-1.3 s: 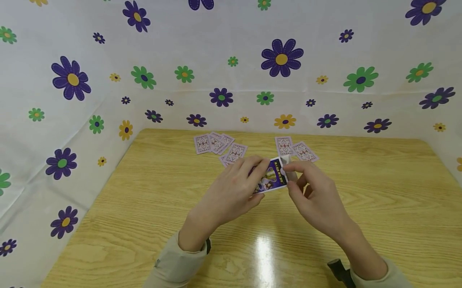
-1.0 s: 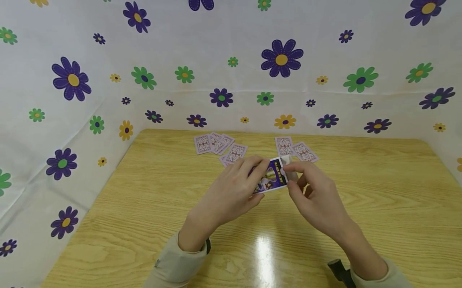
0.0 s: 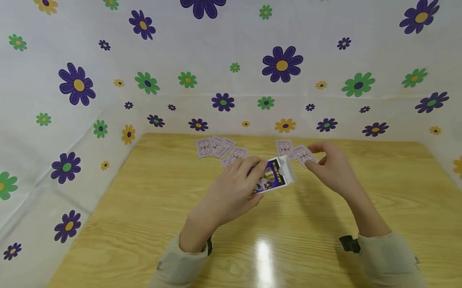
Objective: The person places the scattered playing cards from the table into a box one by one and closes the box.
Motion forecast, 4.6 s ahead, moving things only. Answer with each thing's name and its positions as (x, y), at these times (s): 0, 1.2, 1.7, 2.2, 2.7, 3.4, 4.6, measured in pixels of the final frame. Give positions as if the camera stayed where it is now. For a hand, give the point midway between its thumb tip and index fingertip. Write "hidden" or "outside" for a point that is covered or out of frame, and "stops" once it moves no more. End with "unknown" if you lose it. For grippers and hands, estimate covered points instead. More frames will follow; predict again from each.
purple playing card box: (271, 175) (267, 175) (266, 176) (264, 175) (262, 174) (257, 168) (264, 171)
pink-backed playing card: (304, 155) (303, 156) (301, 156) (303, 159) (308, 163) (318, 162) (305, 152)
left hand: (256, 175) (251, 175) (250, 174) (249, 174) (248, 173) (245, 166) (252, 169)
right hand: (295, 156) (298, 161) (296, 164) (298, 168) (301, 170) (311, 164) (305, 151)

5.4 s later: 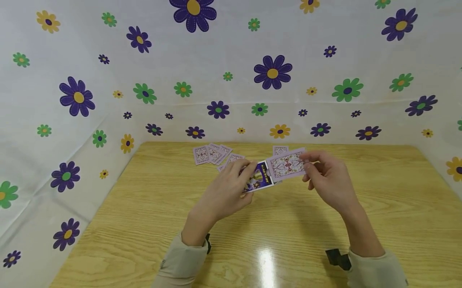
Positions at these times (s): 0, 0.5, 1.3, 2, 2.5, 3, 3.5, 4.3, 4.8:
pink-backed playing card: (288, 165) (283, 169) (278, 169) (272, 172) (272, 173) hidden hidden hidden hidden
right hand: (291, 161) (287, 166) (279, 165) (268, 171) (265, 173) (262, 175) (260, 176) (258, 175) (279, 162)

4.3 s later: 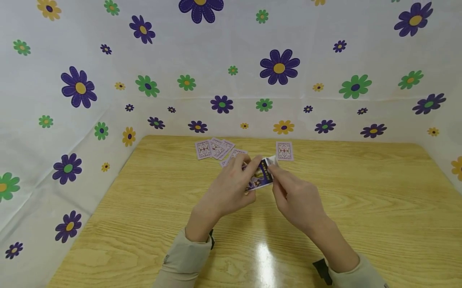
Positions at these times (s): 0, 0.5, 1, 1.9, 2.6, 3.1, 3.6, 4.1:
purple playing card box: (258, 174) (257, 173) (255, 171) (251, 171) (249, 170) (251, 168) (259, 171) (260, 169)
pink-backed playing card: (285, 151) (285, 151) (284, 152) (288, 159) (308, 172) (310, 167) (299, 155) (292, 158)
left hand: (249, 172) (246, 170) (243, 168) (240, 168) (238, 168) (242, 167) (251, 169) (252, 165)
right hand: (263, 173) (284, 160) (275, 150) (283, 170) (301, 176) (306, 158) (299, 154) (295, 155)

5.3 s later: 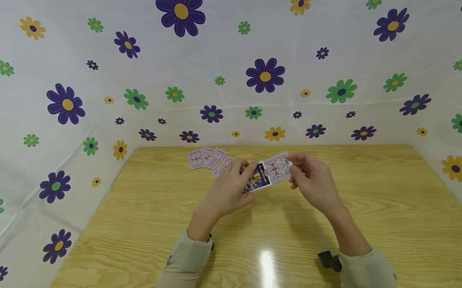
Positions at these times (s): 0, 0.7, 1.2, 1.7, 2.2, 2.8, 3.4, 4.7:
purple playing card box: (255, 178) (255, 177) (255, 177) (257, 178) (257, 177) (259, 177) (255, 172) (259, 161)
left hand: (246, 174) (246, 174) (246, 174) (247, 174) (247, 174) (249, 174) (244, 170) (243, 161)
right hand: (278, 163) (270, 166) (269, 167) (266, 168) (262, 170) (264, 169) (256, 176) (259, 166)

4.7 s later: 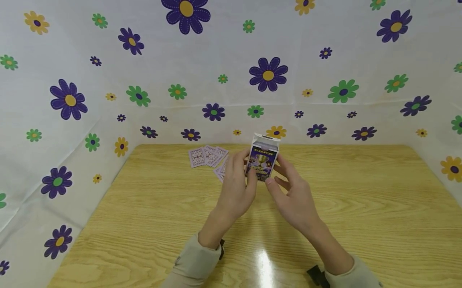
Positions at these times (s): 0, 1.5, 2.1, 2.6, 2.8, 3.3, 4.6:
purple playing card box: (262, 159) (287, 163) (295, 164) (300, 167) (301, 173) (301, 179) (296, 181)
pink-backed playing card: (226, 164) (226, 164) (226, 164) (226, 164) (235, 165) (235, 167) (252, 160)
left hand: (246, 159) (269, 180) (244, 170) (223, 166) (222, 166) (221, 168) (236, 163)
right hand: (262, 165) (273, 161) (280, 161) (287, 166) (287, 170) (287, 177) (282, 180)

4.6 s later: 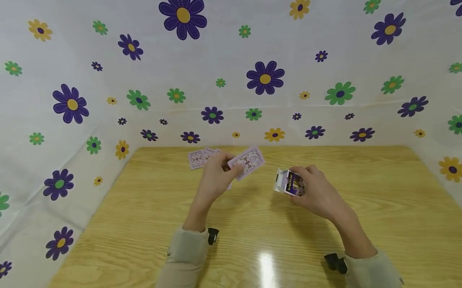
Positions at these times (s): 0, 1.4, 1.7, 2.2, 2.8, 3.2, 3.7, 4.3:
pink-backed playing card: (246, 162) (263, 175) (265, 175) (271, 175) (274, 177) (277, 178) (280, 180) hidden
left hand: (233, 165) (248, 164) (249, 164) (255, 167) (260, 171) (266, 177) (270, 182) (271, 184)

